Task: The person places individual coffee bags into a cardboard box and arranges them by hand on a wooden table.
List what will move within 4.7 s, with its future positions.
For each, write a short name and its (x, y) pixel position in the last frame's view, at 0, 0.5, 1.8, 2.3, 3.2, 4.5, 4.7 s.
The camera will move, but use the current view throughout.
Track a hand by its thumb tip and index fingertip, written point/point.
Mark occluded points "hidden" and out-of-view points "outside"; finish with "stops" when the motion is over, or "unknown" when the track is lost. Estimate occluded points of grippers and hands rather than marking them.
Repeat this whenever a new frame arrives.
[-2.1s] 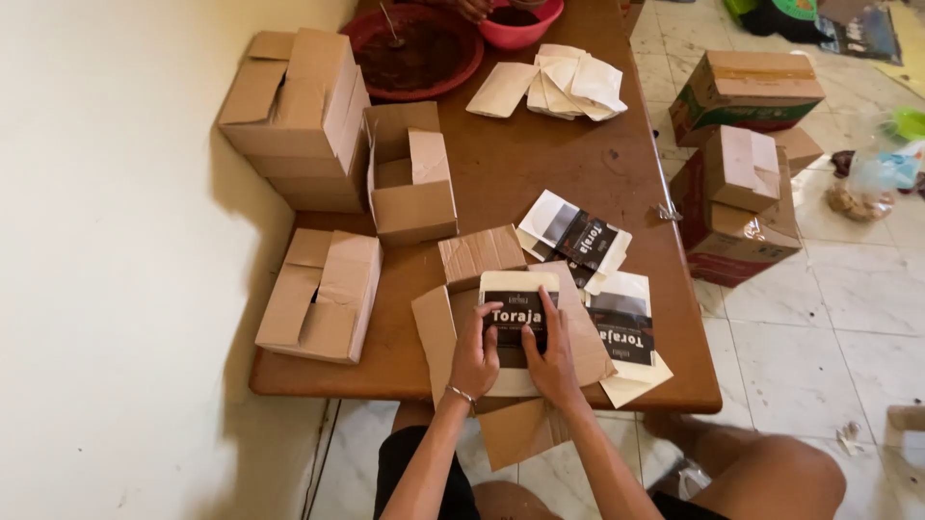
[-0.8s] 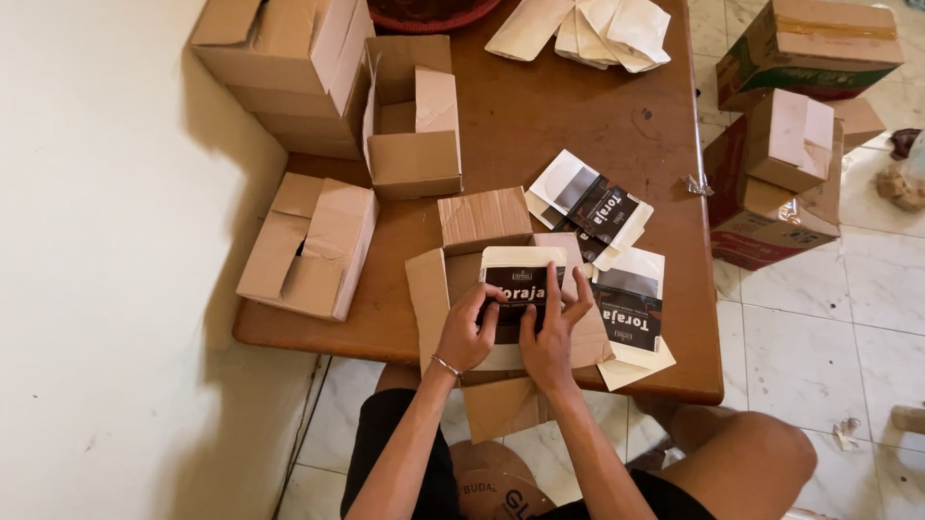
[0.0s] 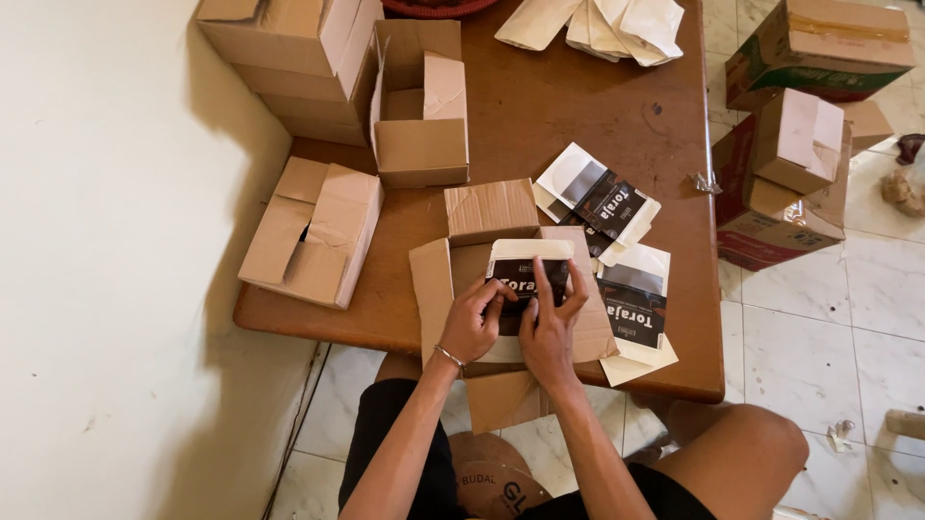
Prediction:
left hand: (501, 298)/(514, 302) (499, 302)/(508, 313) (501, 305)/(508, 321) (502, 305)/(508, 323) (501, 313)/(507, 329) (491, 289)/(493, 246) (496, 291)/(509, 249)
right hand: (534, 302)/(532, 258) (533, 301)/(529, 259) (533, 305)/(523, 259) (534, 308)/(516, 261) (522, 308)/(501, 265) (536, 298)/(562, 263) (528, 309)/(541, 280)

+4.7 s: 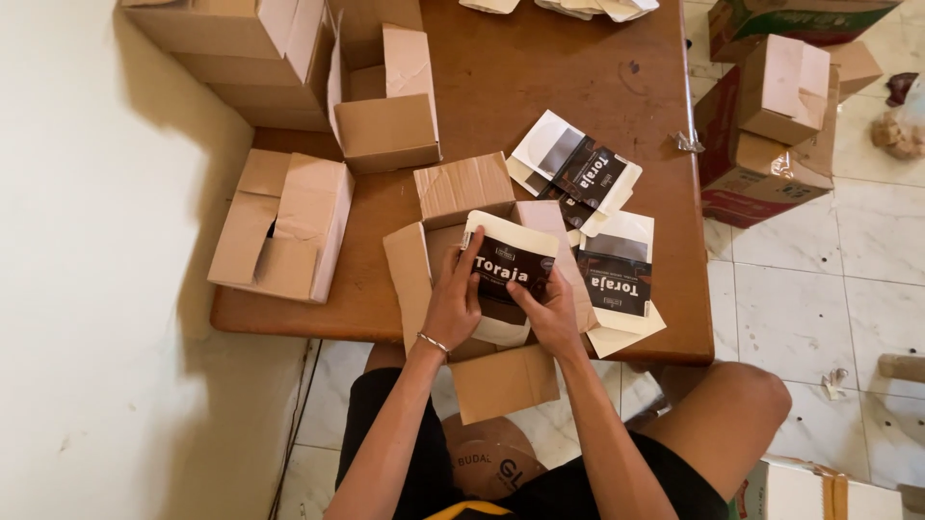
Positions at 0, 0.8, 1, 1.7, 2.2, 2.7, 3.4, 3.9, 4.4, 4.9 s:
stack of black and cream Toraja coffee packs: (504, 276) (500, 276) (499, 275) (494, 274) (490, 272) (490, 269) (488, 268) (486, 270) (489, 271) (494, 276)
left hand: (471, 275)/(480, 231) (486, 279)/(490, 235) (505, 290)/(506, 247) (507, 290)/(487, 232) (510, 300)/(497, 238) (510, 303)/(512, 247) (509, 300)/(507, 244) (510, 304)/(509, 249) (514, 303)/(522, 262) (514, 301)/(515, 253)
right hand: (504, 290)/(516, 260) (516, 284)/(513, 256) (515, 284)/(513, 256) (511, 289)/(506, 258) (509, 286)/(505, 256) (509, 286)/(513, 249) (507, 288)/(514, 250) (504, 292)/(508, 252) (509, 293)/(515, 248) (522, 304)/(518, 246)

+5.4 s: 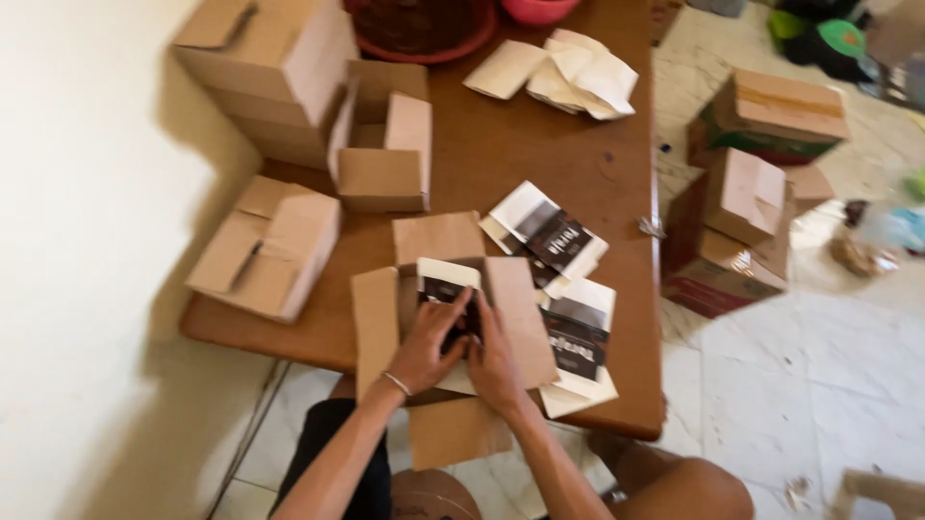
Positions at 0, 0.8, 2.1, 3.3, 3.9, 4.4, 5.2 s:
stack of black and cream Toraja coffee packs: (448, 313) (439, 312) (460, 310) (476, 315) stops
left hand: (466, 342)/(471, 289) (455, 324)/(464, 285) (448, 313)/(446, 280) (453, 320)/(450, 274) (453, 320)/(451, 274) (454, 320)/(438, 268) (454, 322)/(440, 270)
right hand: (473, 343)/(478, 292) (473, 333)/(473, 301) (493, 327)/(497, 308) (496, 328)/(514, 288) (496, 331)/(501, 302) (496, 326)/(523, 282) (495, 328)/(504, 286)

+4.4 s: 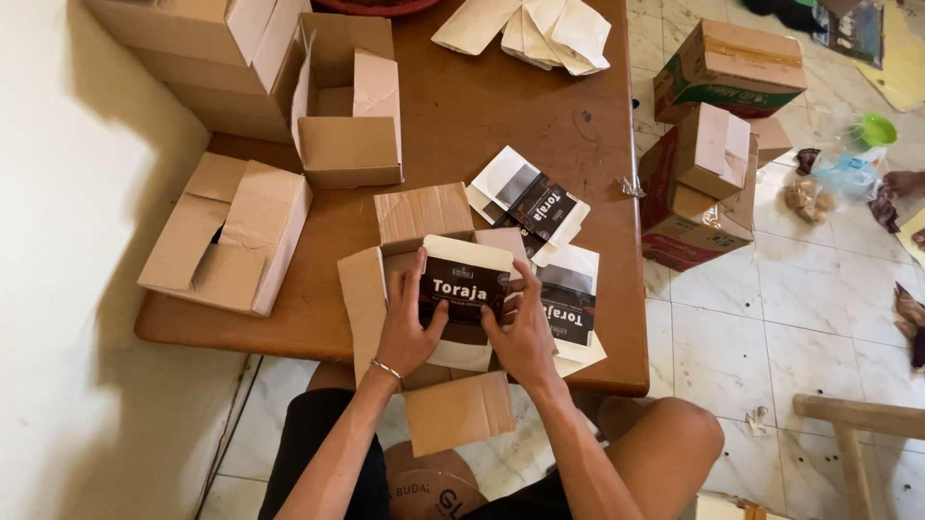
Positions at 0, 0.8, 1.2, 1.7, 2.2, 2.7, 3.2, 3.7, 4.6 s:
left hand: (445, 305)/(425, 251) (445, 307)/(427, 253) (437, 305)/(422, 250) (434, 305)/(420, 250) (444, 307)/(440, 252) (451, 313)/(437, 250) (452, 319)/(440, 256) (446, 311)/(438, 254) (441, 315)/(445, 263)
right hand: (489, 309)/(517, 263) (489, 312)/(497, 267) (462, 318)/(495, 267) (460, 318)/(496, 271) (462, 318)/(491, 269) (465, 318)/(506, 270) (464, 322)/(502, 276) (464, 316)/(498, 259) (459, 316)/(483, 271)

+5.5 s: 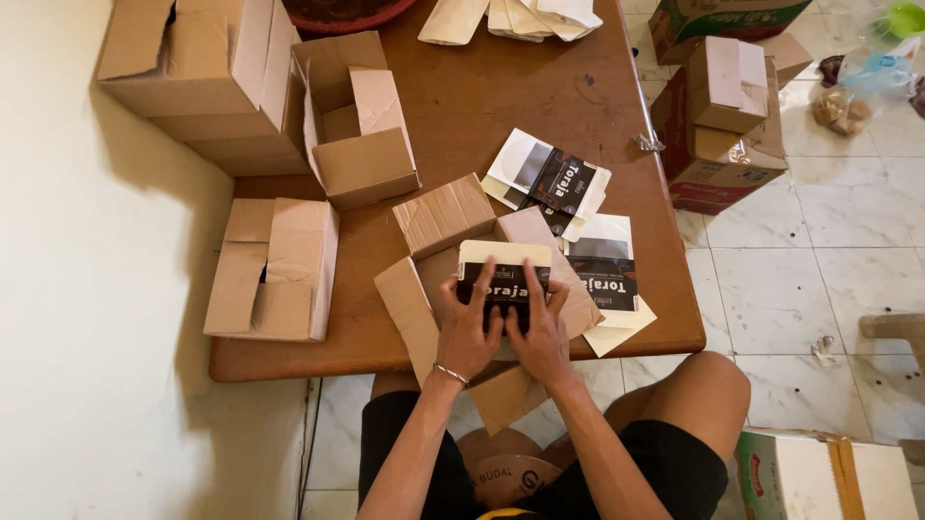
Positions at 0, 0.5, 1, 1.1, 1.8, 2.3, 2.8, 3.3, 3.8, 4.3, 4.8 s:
stack of black and cream Toraja coffee packs: (504, 296) (502, 300) (499, 301) (502, 296) (484, 306) (483, 305) (488, 300) (488, 298) (489, 297) (489, 300) (488, 290)
left hand: (494, 312)/(493, 264) (492, 318)/(501, 272) (490, 319)/(497, 274) (493, 309)/(496, 264) (439, 296)/(431, 262) (440, 288)/(436, 280) (446, 283)/(452, 249) (456, 289)/(454, 290) (498, 297)/(493, 281) (493, 294)/(488, 284) (494, 315)/(507, 257)
right hand: (512, 312)/(525, 262) (511, 319)/(511, 271) (510, 323)/(508, 272) (509, 315)/(509, 265) (510, 334)/(510, 260) (511, 336)/(514, 282) (505, 330)/(519, 294) (511, 316)/(520, 287) (515, 315)/(521, 288) (520, 312)/(521, 288) (533, 303)/(533, 270)

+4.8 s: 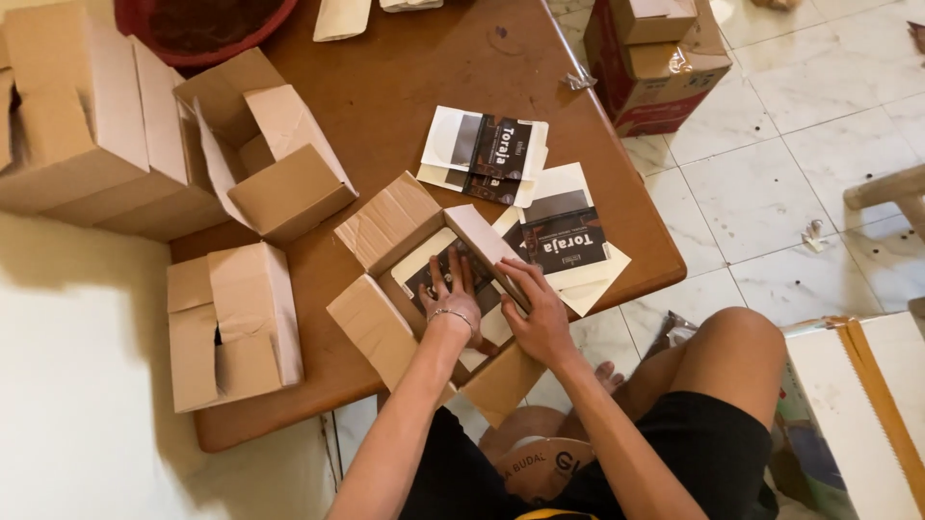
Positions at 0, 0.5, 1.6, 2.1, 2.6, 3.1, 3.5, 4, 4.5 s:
stack of black and cream Toraja coffee packs: (455, 296) (459, 296) (462, 299) (452, 310) (450, 305) (457, 301) (449, 302) (418, 293) (412, 299)
open brown cardboard box: (447, 299) (452, 301) (457, 305) (449, 310) (453, 306) (458, 301) (449, 304) (413, 292) (409, 299)
left hand: (468, 320)/(467, 256) (480, 316)/(470, 257) (509, 309)/(466, 263) (500, 307)/(467, 261) (455, 355)/(448, 320) (432, 348)/(449, 311) (414, 347)/(434, 312) (428, 330)/(421, 284) (588, 367)/(590, 319)
right hand: (502, 300)/(493, 267) (523, 307)/(518, 270) (547, 315)/(573, 278) (546, 319)/(570, 283) (542, 322)/(569, 285) (543, 325)/(572, 290) (534, 335)/(556, 299) (498, 360)/(499, 321) (631, 293)/(625, 305)

